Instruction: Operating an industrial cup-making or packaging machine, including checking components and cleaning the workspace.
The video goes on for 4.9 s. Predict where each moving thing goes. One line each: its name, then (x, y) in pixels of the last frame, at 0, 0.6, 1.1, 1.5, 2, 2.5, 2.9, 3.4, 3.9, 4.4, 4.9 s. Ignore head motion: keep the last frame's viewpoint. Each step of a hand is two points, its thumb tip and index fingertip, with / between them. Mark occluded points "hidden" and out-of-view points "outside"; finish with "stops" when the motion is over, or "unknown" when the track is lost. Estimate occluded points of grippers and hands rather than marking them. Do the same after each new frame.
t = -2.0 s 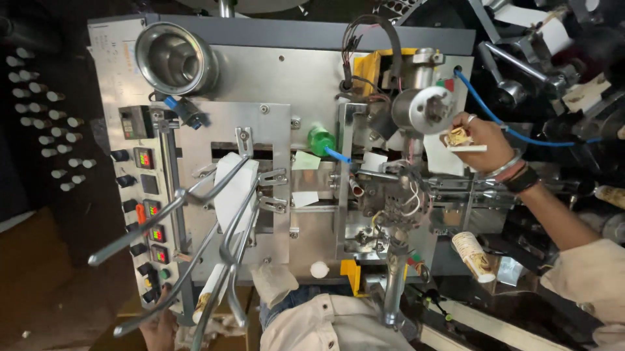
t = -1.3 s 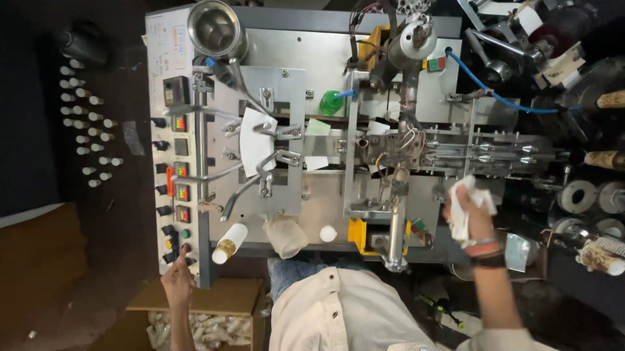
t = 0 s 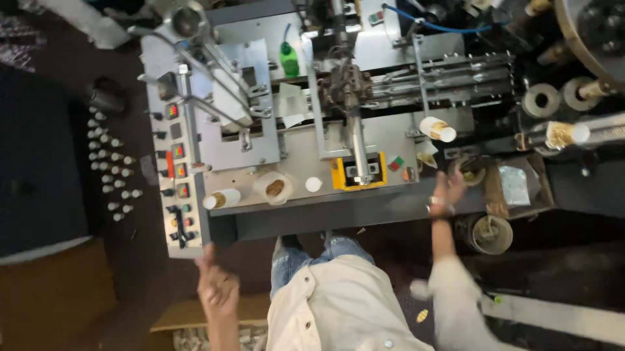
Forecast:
left hand: (197, 262)/(211, 247) (307, 196)/(344, 175) (320, 298)/(349, 228) (263, 311)/(242, 264) (237, 268)/(265, 251) (209, 287)/(240, 249) (201, 272)/(241, 247) (201, 307)/(207, 272) (187, 291)/(228, 268) (210, 265)/(244, 228) (207, 309)/(241, 255)
right hand: (439, 177)/(456, 175) (383, 200)/(337, 178) (353, 303)/(314, 240) (279, 322)/(246, 281) (218, 327)/(209, 261) (192, 336)/(193, 266) outside/(157, 313) outside/(170, 307) (193, 346)/(185, 288) outside/(170, 301) (201, 342)/(182, 297)

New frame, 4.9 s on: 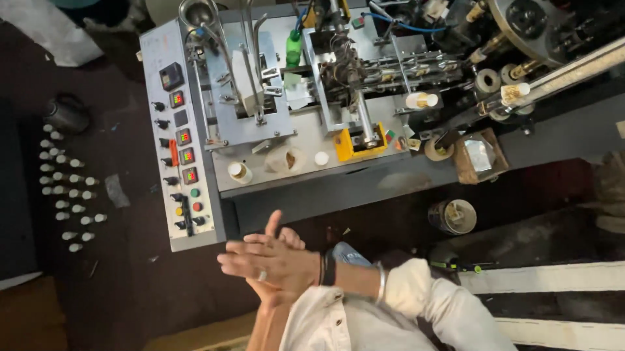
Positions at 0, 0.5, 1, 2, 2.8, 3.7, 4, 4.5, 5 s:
left hand: (240, 286)/(261, 231) (251, 231)/(274, 205) (253, 279)/(271, 236) (259, 215)/(283, 187) (225, 272)/(267, 247) (261, 238)/(275, 216) (243, 226)/(278, 189) (247, 232)/(284, 184) (240, 229)/(276, 187)
right hand: (252, 302)/(226, 260) (297, 237)/(265, 202) (265, 331)/(221, 288) (353, 218)/(296, 191) (262, 311)/(231, 251) (252, 293)/(231, 231) (356, 217)/(315, 169) (295, 234)/(281, 203) (292, 249)/(272, 211)

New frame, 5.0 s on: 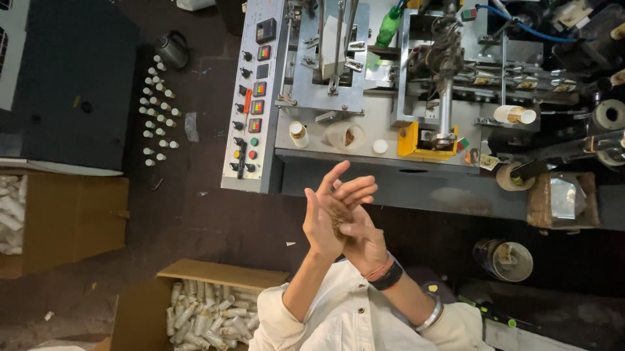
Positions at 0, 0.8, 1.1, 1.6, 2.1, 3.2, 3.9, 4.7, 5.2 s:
left hand: (303, 190)/(348, 164) (294, 189)/(341, 171) (283, 189)/(323, 174) (283, 193)/(324, 180) (262, 205)/(286, 202) (291, 203)/(338, 170) (298, 210)/(331, 175) (336, 198)/(376, 167) (330, 188)/(370, 169)
right hand: (343, 227)/(334, 186) (336, 230)/(329, 193) (354, 221)/(323, 192) (325, 241)/(318, 197) (354, 197)/(320, 186) (386, 191)/(403, 171) (316, 204)/(337, 174) (360, 208)/(356, 166) (359, 219)/(352, 168)

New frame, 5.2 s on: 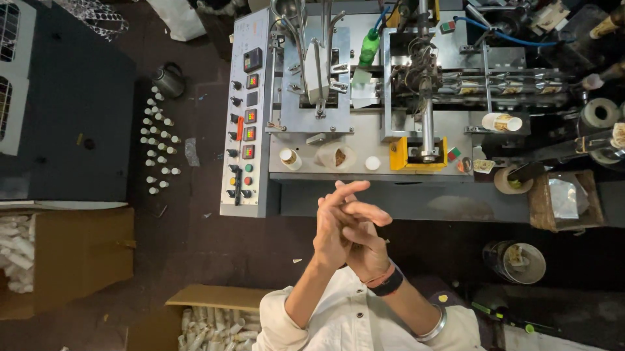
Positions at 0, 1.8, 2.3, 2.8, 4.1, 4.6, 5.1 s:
clear plastic pouch of brown flakes: (336, 156) (336, 156) (336, 156) (336, 156) (371, 234) (359, 245) (342, 277)
small round white container: (372, 163) (372, 163) (372, 163) (372, 163) (372, 163) (382, 175) hidden
left hand: (319, 209)/(357, 187) (264, 207)/(284, 204) (305, 234)/(299, 228) (348, 207)/(338, 188) (365, 242)/(364, 226) (358, 253)/(353, 241) (362, 276)/(357, 263)

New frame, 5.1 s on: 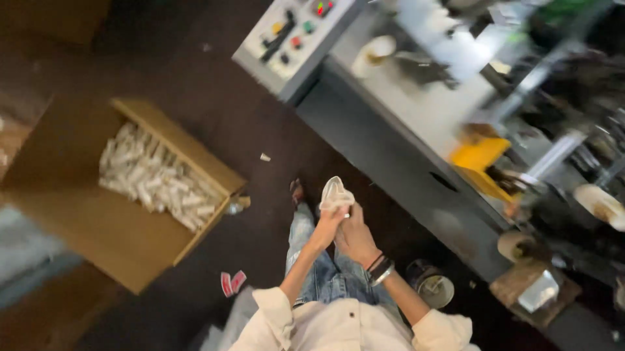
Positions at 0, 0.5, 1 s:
clear plastic pouch of brown flakes: (335, 196) (325, 207) (381, 151)
left hand: (343, 209)/(346, 195) (298, 231)/(285, 219) (294, 228)/(293, 221)
right hand: (337, 227)/(339, 209) (329, 212)/(334, 206) (372, 140)/(386, 134)

